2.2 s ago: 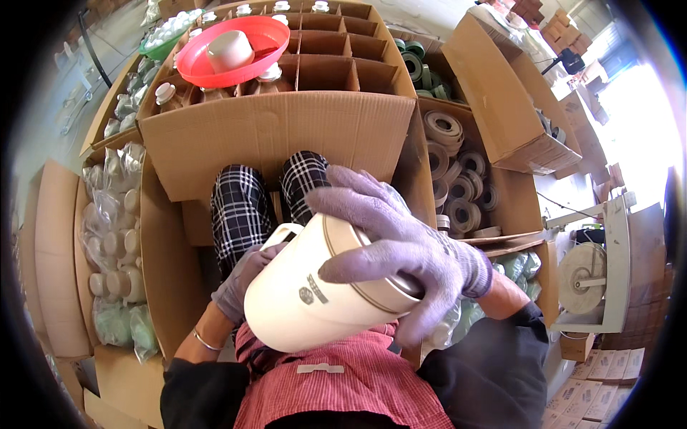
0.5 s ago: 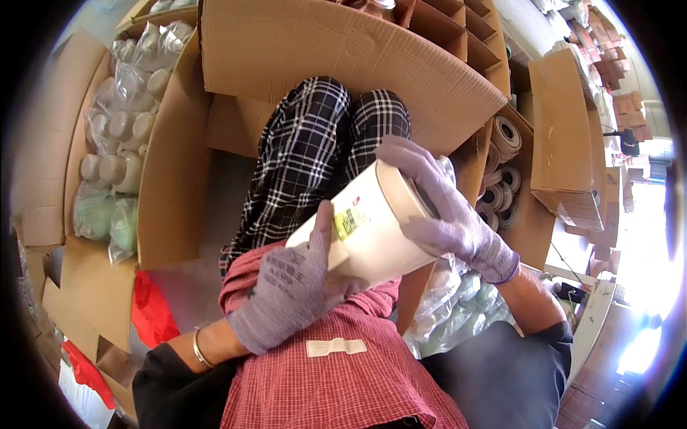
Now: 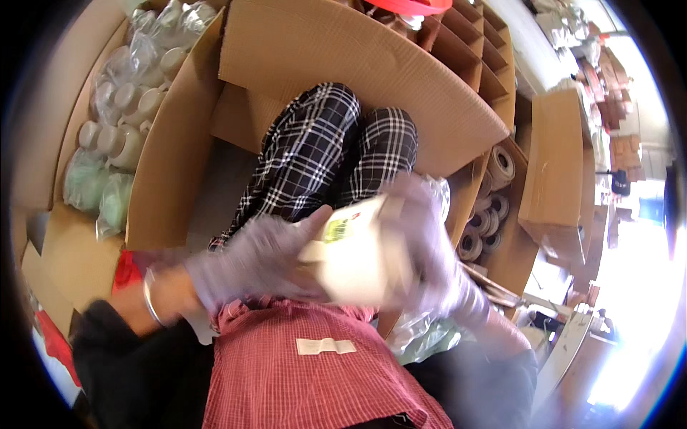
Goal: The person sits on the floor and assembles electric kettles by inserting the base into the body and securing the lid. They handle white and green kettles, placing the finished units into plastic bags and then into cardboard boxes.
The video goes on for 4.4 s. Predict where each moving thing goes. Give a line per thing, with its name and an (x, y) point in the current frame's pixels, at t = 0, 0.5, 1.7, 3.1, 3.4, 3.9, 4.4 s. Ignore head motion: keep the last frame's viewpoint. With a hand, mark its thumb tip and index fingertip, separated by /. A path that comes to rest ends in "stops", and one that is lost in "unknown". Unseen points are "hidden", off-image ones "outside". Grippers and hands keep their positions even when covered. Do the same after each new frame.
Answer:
white kettle with handle: (352, 255) (328, 250) (319, 245) (328, 230) (325, 231) (306, 228) (354, 194)
left hand: (328, 292)/(339, 210) (295, 289)/(301, 191) (291, 280)/(303, 200) (295, 263)/(308, 209) (290, 262)/(295, 204) (253, 232)/(271, 211) (293, 159)/(297, 172)
right hand: (385, 284)/(373, 220) (374, 297)/(346, 217) (367, 290)/(335, 215) (373, 228)/(346, 169) (328, 181)/(317, 146) (339, 262)/(291, 138) (424, 114)/(399, 115)

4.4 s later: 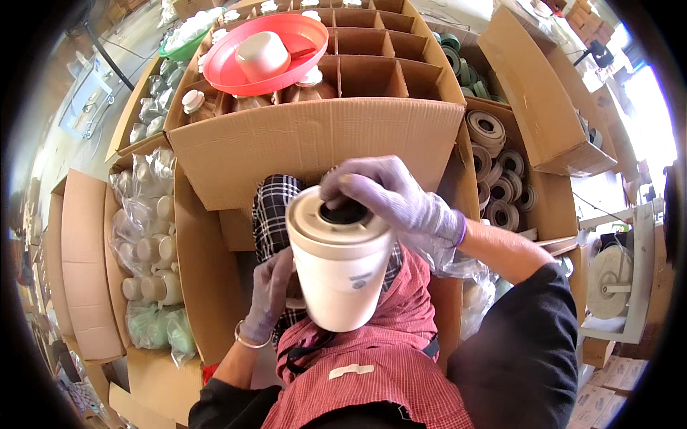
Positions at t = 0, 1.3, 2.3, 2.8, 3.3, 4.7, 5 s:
white kettle with handle: (340, 263) (342, 277) (335, 272) (295, 291) (207, 219) (341, 287) (341, 287)
beige cup lid: (262, 56) (262, 56) (262, 56) (262, 56) (233, 60) hidden (332, 217)
clear plastic bag: (442, 257) (442, 257) (442, 257) (442, 257) (442, 257) (439, 134) (411, 58)
left hand: (289, 255)/(302, 259) (331, 223)/(340, 209) (303, 309)/(293, 283) (276, 327)/(280, 315) (207, 253)/(209, 257) (408, 230)/(396, 135) (358, 115)/(352, 90)
right hand: (341, 185)/(329, 193) (360, 271)/(291, 210) (412, 195)/(369, 193) (321, 192)/(314, 165) (240, 91)/(237, 28) (468, 68)/(454, 77) (464, 35)/(418, 23)

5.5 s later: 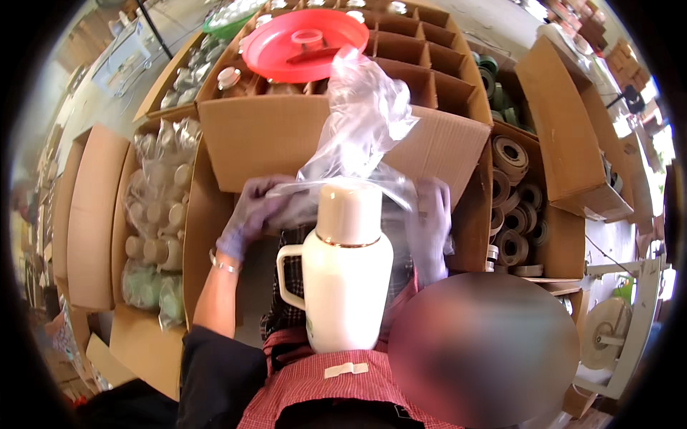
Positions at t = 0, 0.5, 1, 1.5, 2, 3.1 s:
white kettle with handle: (346, 287) (346, 287) (294, 264) (303, 156) (405, 244) hidden
beige cup lid: (349, 212) (349, 212) (276, 170) hidden hidden hidden
clear plastic bag: (356, 139) (344, 265) (277, 238) (294, 147) (393, 232) hidden
green kettle in plastic wrap: hidden hidden (482, 389) (482, 389) (463, 379) (440, 42)
left hand: (290, 202)/(298, 186) (283, 338)/(289, 330) (214, 236)/(228, 220) (211, 171)/(230, 157) (325, 243)/(352, 244) (372, 282)/(383, 259)
right hand: (413, 205)/(417, 192) (390, 341)/(386, 337) (394, 366)/(397, 361) (486, 384)/(491, 381) (476, 361)/(476, 359) (487, 59)/(485, 45)

